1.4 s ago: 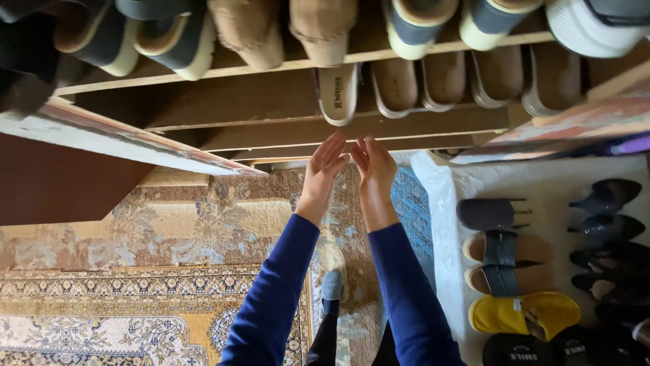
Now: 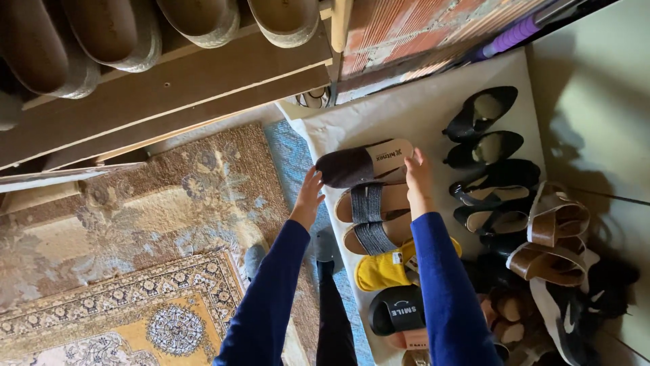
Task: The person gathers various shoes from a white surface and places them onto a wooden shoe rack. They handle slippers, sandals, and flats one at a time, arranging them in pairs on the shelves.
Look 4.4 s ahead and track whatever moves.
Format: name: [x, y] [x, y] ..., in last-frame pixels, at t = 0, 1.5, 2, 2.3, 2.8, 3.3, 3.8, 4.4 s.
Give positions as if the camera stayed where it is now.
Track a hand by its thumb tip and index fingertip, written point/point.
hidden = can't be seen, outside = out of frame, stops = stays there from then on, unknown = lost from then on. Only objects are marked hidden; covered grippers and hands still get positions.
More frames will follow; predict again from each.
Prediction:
dark Hitnex clog slipper: [365, 164] [120, 210] outside outside outside outside stops
left hand: [320, 173]/[314, 166] [62, 220]/[37, 201] [2, 241]/[11, 207] outside/[6, 177] outside/[4, 154] [43, 183]/[48, 156] [170, 209]/[182, 187] [322, 212]/[329, 200]
right hand: [408, 155]/[419, 147] [225, 219]/[230, 206] [44, 215]/[57, 207] [56, 170]/[67, 164] [70, 142]/[82, 141] [115, 154]/[121, 148] [256, 205]/[259, 199] [401, 213]/[403, 205]

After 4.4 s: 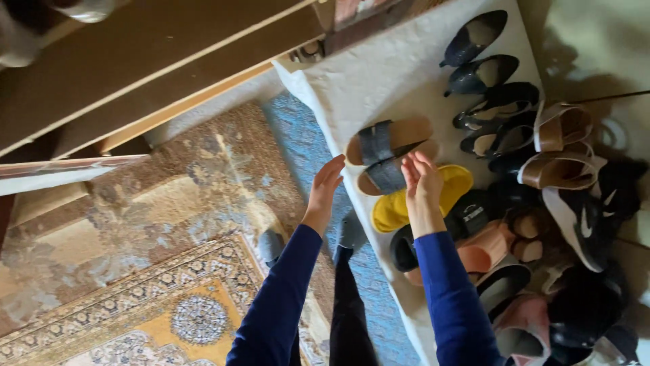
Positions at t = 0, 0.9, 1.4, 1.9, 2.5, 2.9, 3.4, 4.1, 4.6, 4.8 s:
tan slide sandal with dark strap: [388, 140] [392, 136] [358, 135] [275, 151] [74, 188] outside outside outside outside outside
left hand: [338, 167]/[342, 156] [346, 160]/[342, 152] [298, 149]/[296, 137] [199, 167]/[186, 148] [32, 253]/[32, 222] outside/[6, 222] outside outside [43, 220]/[60, 190] [106, 216]/[125, 191]
right hand: [416, 159]/[416, 152] [429, 127]/[438, 125] [401, 141]/[407, 127] [328, 178]/[330, 160] [155, 231]/[163, 214] [59, 209]/[83, 189] outside/[22, 163] outside/[10, 151] [107, 177]/[115, 167] [177, 176]/[177, 171]

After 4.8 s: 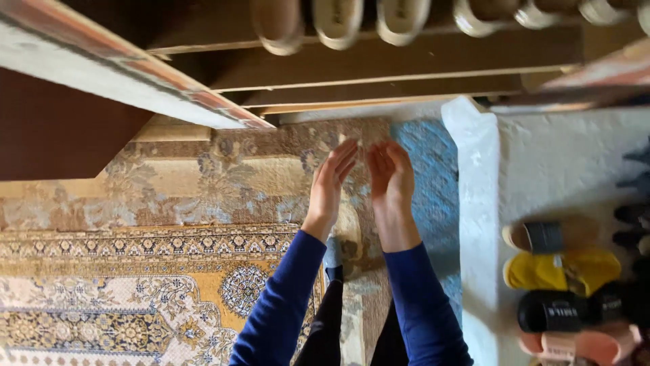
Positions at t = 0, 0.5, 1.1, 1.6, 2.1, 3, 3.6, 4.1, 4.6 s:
tan slide sandal with dark strap: [550, 236] [550, 236] [550, 236] [546, 222] [548, 218] [391, 179] [244, 98] [224, 45] [226, 36]
left hand: [332, 154]/[350, 140] [444, 194]/[457, 189] [491, 216]/[487, 211] [489, 216]/[478, 214] [482, 197]/[475, 198] [334, 190]/[344, 170] [260, 174]/[259, 151] [232, 118]/[231, 94] [218, 94]/[229, 75]
right hand: [388, 147]/[389, 143] [507, 208]/[509, 201] [584, 238]/[587, 231] [562, 222]/[572, 218] [574, 222]/[574, 218] [438, 206]/[436, 191] [289, 155]/[296, 148] [239, 87]/[260, 85] [239, 66]/[261, 71]

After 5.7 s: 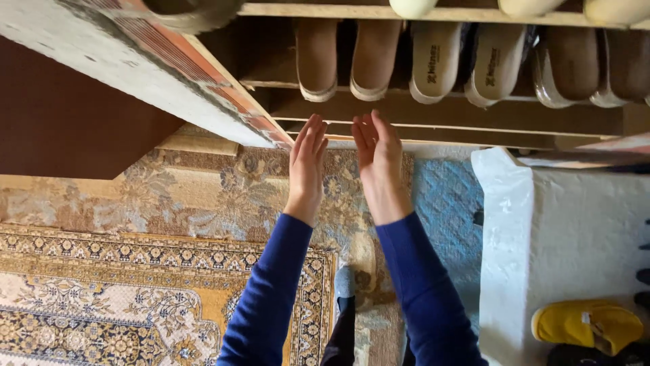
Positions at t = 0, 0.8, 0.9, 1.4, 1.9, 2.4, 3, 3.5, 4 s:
nested pair of yellow slippers: [587, 324] [587, 324] [587, 324] [587, 324] [565, 320] [555, 318] [563, 297] [477, 242] [374, 202]
left hand: [307, 133]/[315, 116] [463, 214]/[474, 206] [489, 233]/[498, 225] [544, 311]/[547, 306] [519, 305]/[510, 288] [511, 309]/[502, 289] [518, 303]/[501, 284] [437, 265]/[428, 251] [355, 235]/[350, 225]
right hand: [378, 112]/[379, 117] [476, 237]/[471, 231] [501, 256]/[495, 250] [556, 339]/[550, 335] [556, 357]/[549, 347] [541, 349]/[536, 340] [520, 327]/[521, 323] [446, 283]/[451, 276] [370, 249]/[378, 240]

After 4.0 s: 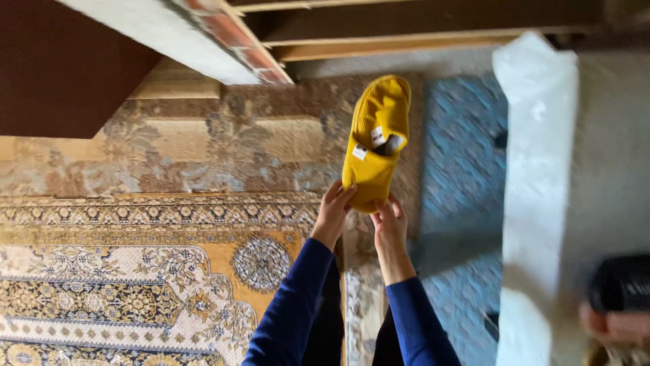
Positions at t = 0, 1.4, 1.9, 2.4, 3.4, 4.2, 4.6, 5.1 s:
nested pair of yellow slippers: [376, 142] [297, 99] [293, 88] [290, 44] stops
nested pair of black SMILE slides: [622, 285] [622, 285] [622, 285] [622, 285] [622, 285] [622, 285] [622, 285] [573, 282]
left hand: [357, 185]/[351, 175] [292, 117]/[292, 115] [278, 107]/[283, 102] [274, 98]/[275, 90] [341, 131]/[348, 124] [506, 244]/[507, 241] [529, 274]/[521, 258] [519, 271]/[504, 252]
right hand: [376, 199]/[384, 189] [305, 120]/[311, 111] [305, 98]/[315, 94] [309, 98]/[313, 87] [376, 148]/[380, 142] [513, 284]/[517, 280] [537, 321]/[536, 315] [515, 302]/[515, 298]

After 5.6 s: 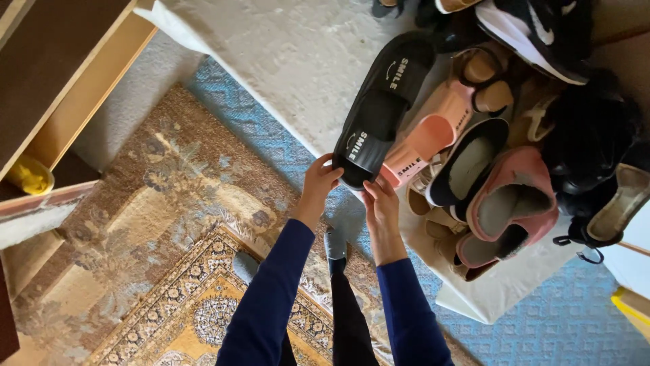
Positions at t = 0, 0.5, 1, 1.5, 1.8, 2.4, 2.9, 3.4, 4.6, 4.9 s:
nested pair of black SMILE slides: [384, 110] [323, 99] [200, 155] [122, 208] [108, 221] [57, 206] [39, 210] [45, 208] [6, 218] [6, 218]
left hand: [346, 168]/[335, 153] [305, 185]/[291, 167] [230, 220]/[218, 208] [172, 253]/[164, 245] [160, 257]/[156, 251] [130, 226]/[127, 222] [92, 223]/[98, 214] [69, 226]/[72, 218] [74, 243]/[71, 231] [91, 247]/[99, 234]
right hand: [362, 179]/[372, 167] [331, 186]/[341, 168] [255, 218]/[262, 198] [198, 242]/[205, 223] [188, 240]/[192, 223] [132, 216]/[136, 200] [84, 197]/[93, 183] [84, 191]/[94, 178] [119, 211]/[122, 203] [154, 220]/[159, 212]

